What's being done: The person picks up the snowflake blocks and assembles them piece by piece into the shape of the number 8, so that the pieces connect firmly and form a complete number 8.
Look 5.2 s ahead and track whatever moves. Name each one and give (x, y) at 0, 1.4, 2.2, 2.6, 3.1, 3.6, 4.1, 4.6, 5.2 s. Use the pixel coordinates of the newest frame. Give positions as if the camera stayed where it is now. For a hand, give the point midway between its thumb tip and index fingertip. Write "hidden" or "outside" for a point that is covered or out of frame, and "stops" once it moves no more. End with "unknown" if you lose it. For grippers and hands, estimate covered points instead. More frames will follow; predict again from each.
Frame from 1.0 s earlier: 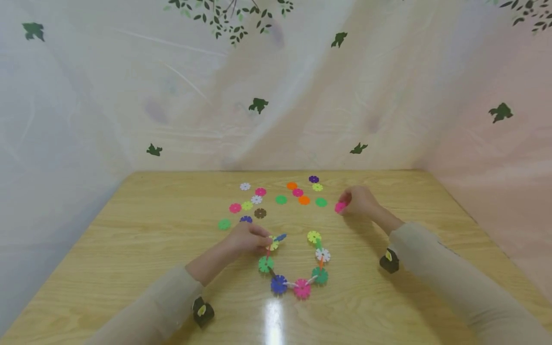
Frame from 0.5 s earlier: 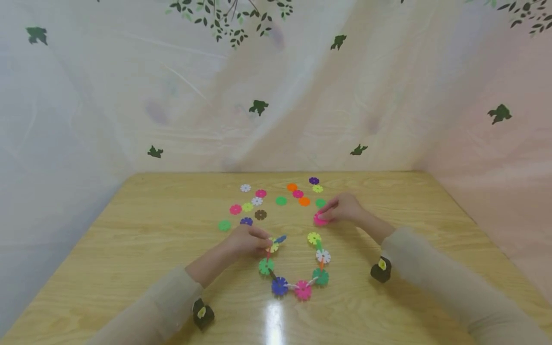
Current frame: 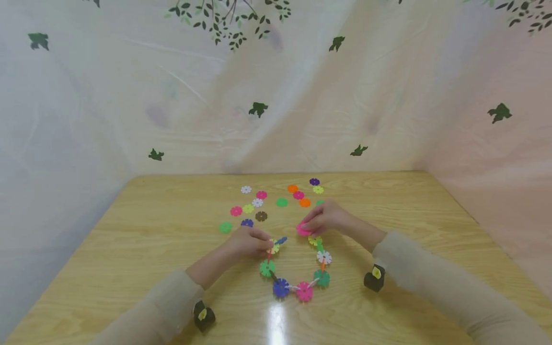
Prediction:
pink snowflake block: (304, 230) (293, 237) (289, 236) (290, 236) (290, 237) (289, 237) stops
green snowflake block: (320, 203) (320, 203) (320, 203) (320, 204) (318, 208) (310, 218) (299, 233) stops
right hand: (304, 226) (292, 234) (319, 199) (321, 205) (320, 208) (313, 217) (304, 235) stops

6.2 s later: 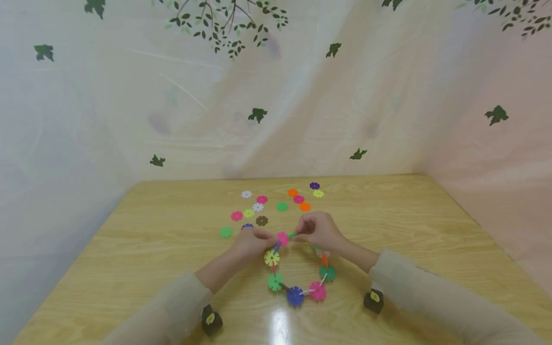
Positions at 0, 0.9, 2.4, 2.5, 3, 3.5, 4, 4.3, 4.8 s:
multicolored snowflake block assembly: (300, 269) (302, 270) (295, 270) (295, 270) (294, 270) (295, 271) (295, 273) (294, 274) (278, 276)
green snowflake block: (292, 236) (292, 238) (285, 238) (285, 238) (286, 239) (287, 241) (288, 242) (288, 243) (283, 243)

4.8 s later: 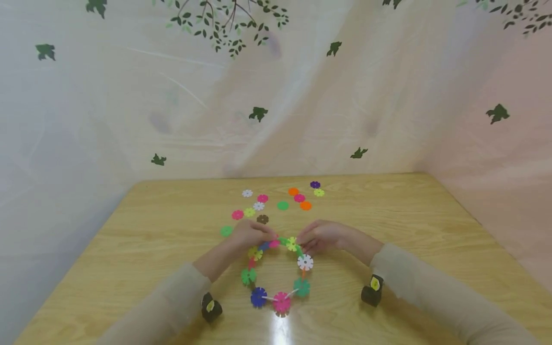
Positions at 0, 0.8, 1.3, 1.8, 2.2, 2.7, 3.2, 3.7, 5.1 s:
multicolored snowflake block assembly: (279, 274) (277, 270) (268, 256) (256, 244) (249, 248) (206, 245) (204, 245) (209, 246) (224, 251)
pink snowflake block: (274, 243) (273, 238) (278, 224) (275, 222) (267, 225) (224, 222) (223, 224) (229, 224) (243, 230)
green snowflake block: (283, 241) (283, 239) (284, 229) (281, 233) (272, 236) (229, 231) (229, 231) (233, 234) (247, 240)
left hand: (277, 237) (272, 230) (281, 227) (281, 238) (272, 242) (230, 239) (228, 241) (233, 243) (245, 246)
right hand: (299, 243) (296, 239) (296, 235) (287, 242) (282, 244) (262, 234) (253, 237) (258, 239) (254, 234)

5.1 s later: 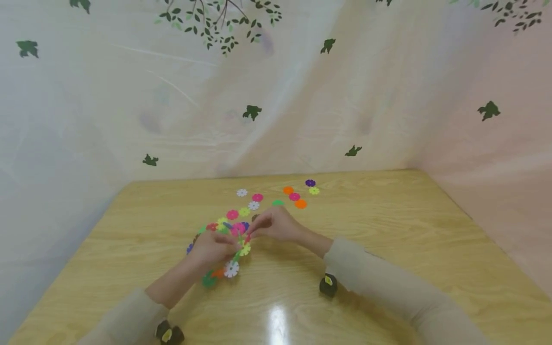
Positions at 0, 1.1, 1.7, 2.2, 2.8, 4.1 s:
multicolored snowflake block assembly: (219, 252) (212, 250) (216, 250) (222, 252) (223, 252) (241, 279)
pink snowflake block: (238, 230) (232, 229) (237, 229) (242, 231) (245, 231) (251, 248)
green snowflake block: (242, 241) (236, 240) (241, 241) hidden hidden (259, 253)
pink snowflake block: (248, 238) (242, 237) (248, 238) (253, 239) (254, 243) (266, 250)
blue snowflake block: (245, 226) (244, 228) (257, 230) (263, 229) (261, 233) (266, 240)
right hand: (249, 234) (245, 229) (259, 227) (265, 227) (263, 231) (265, 235)

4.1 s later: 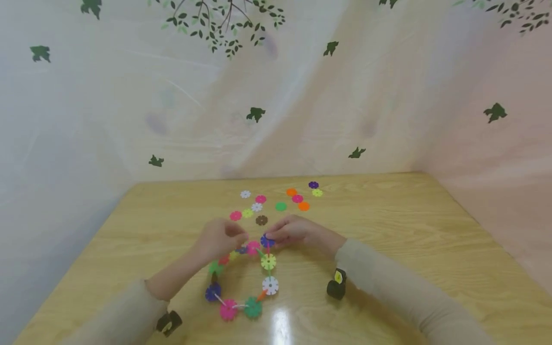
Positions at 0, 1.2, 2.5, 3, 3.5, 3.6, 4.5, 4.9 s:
multicolored snowflake block assembly: (242, 279) (235, 294) (235, 295) (236, 293) (235, 293) (234, 293) (237, 290) (243, 285)
pink snowflake block: (253, 248) (238, 265) (240, 265) (240, 263) (239, 263) (239, 264) (241, 261) (243, 256)
green snowflake block: (261, 254) (248, 267) (249, 267) (250, 264) (249, 265) (248, 265) (251, 262) (252, 257)
pink snowflake block: (268, 251) (254, 261) (256, 261) (257, 258) (256, 259) (255, 259) (257, 257) (258, 250)
blue snowflake block: (268, 241) (251, 253) (253, 252) (253, 249) (252, 249) (253, 250) (254, 248) (255, 242)
green snowflake block: hidden (227, 232) (255, 236) (260, 240) (258, 240) (256, 241) (257, 238) (258, 231)
left hand: (248, 239) (246, 252) (249, 252) (250, 250) (249, 250) (249, 249) (252, 249) (252, 244)
right hand: (267, 236) (241, 230) (255, 233) (261, 235) (259, 236) (258, 237) (259, 236) (260, 225)

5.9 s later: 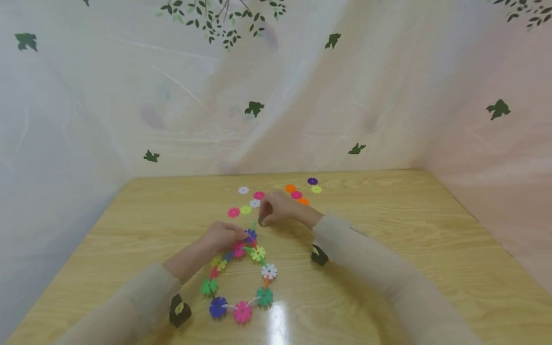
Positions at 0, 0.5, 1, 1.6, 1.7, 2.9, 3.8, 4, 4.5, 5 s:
multicolored snowflake block assembly: (240, 277) (239, 277) (239, 276) (236, 280) (237, 280) (270, 283) (269, 288) stops
pink snowflake block: (239, 250) (239, 250) (240, 250) (241, 253) (241, 252) (256, 258) (254, 263) stops
green snowflake block: (248, 250) (249, 250) (250, 251) (249, 254) (249, 253) (267, 255) (265, 261) stops
pink snowflake block: (254, 243) (255, 244) (256, 244) (256, 249) (256, 249) (270, 249) (267, 253) stops
blue snowflake block: (250, 236) (251, 236) (252, 235) (253, 239) (253, 239) (263, 242) (259, 247) stops
left hand: (248, 238) (249, 237) (250, 237) (250, 237) (250, 238) (256, 239) (258, 226) stops
right hand: (263, 220) (265, 217) (263, 214) (260, 218) (261, 219) (265, 221) (263, 224) (268, 218) (301, 196) (303, 203)

